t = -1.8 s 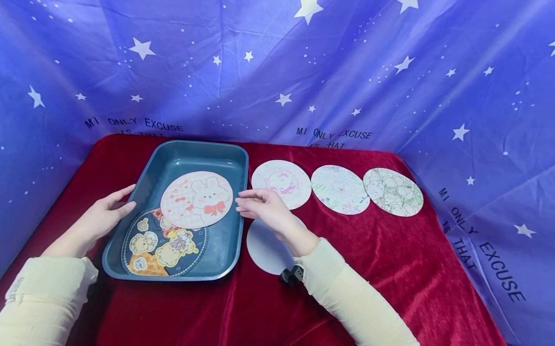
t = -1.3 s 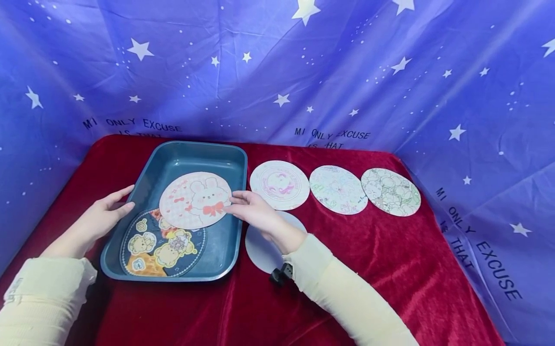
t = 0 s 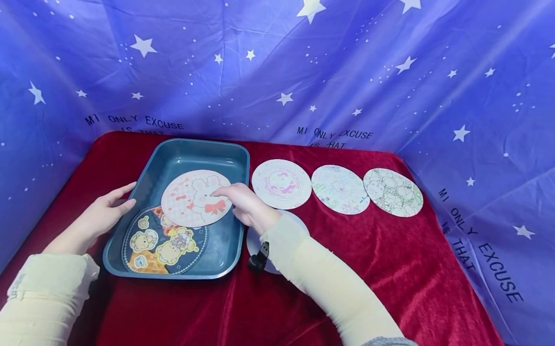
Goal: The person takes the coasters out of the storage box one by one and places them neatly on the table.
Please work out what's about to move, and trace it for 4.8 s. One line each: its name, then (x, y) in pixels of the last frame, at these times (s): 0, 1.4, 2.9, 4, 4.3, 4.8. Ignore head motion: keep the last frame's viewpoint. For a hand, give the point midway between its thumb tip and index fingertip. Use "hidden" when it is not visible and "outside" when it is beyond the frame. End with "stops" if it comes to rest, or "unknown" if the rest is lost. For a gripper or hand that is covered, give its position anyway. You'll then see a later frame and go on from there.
right hand: (219, 193) (227, 188) (228, 186) (224, 190) (226, 189) (219, 188)

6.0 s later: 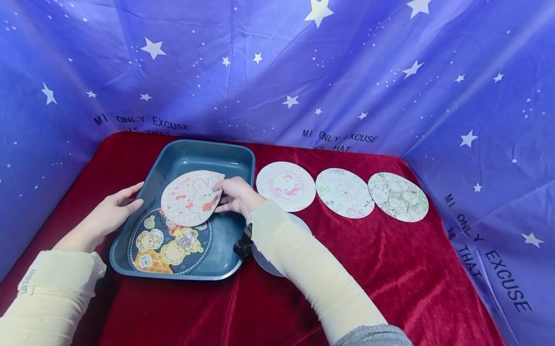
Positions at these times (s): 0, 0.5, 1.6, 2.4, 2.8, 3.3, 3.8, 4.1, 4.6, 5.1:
pink bunny coaster: (193, 198) (192, 198) (193, 190) (194, 184) (198, 188) (206, 190) (212, 191) (216, 193) (222, 198) (236, 200)
right hand: (221, 186) (221, 187) (219, 181) (224, 175) (228, 179) (237, 181) (244, 183) (250, 185) (256, 191) (272, 195)

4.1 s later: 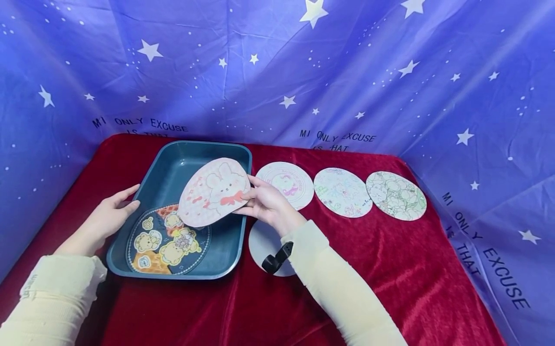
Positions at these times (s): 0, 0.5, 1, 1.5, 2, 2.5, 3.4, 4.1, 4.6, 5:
pink bunny coaster: (214, 193) (220, 199) (233, 200) (247, 198) (264, 200) (283, 202) (319, 210) (338, 224) (347, 236) (354, 244)
right hand: (248, 185) (254, 191) (270, 195) (287, 196) (302, 199) (321, 202) (355, 216) (372, 232) (382, 244) (389, 253)

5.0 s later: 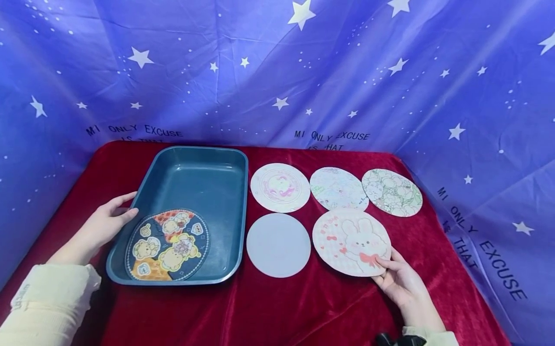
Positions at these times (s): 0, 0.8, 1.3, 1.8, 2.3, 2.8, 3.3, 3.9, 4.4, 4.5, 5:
right hand: (386, 250) (386, 253) (384, 257) (385, 256) (391, 255) (398, 251) (401, 243) (394, 228) (379, 222) (377, 222) (367, 221)

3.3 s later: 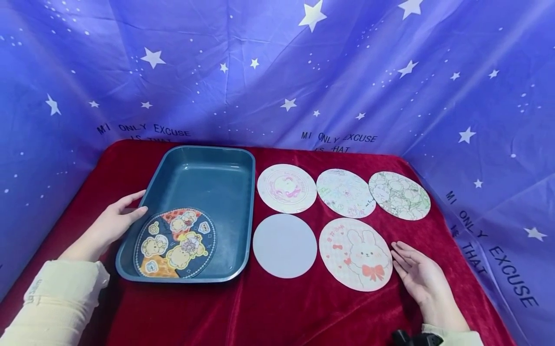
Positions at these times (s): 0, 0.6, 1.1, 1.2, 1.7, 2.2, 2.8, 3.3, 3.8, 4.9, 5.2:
right hand: (409, 246) (401, 231) (387, 225) (385, 224) (375, 224) (370, 227) (365, 228) (363, 228) (363, 228) (338, 216) (334, 215)

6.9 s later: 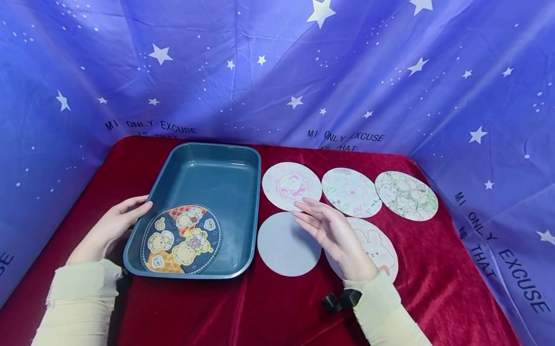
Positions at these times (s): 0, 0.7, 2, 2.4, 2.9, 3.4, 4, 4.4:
right hand: (315, 203) (307, 202) (275, 196) (259, 199) (242, 202) (232, 205) (223, 216) (221, 219)

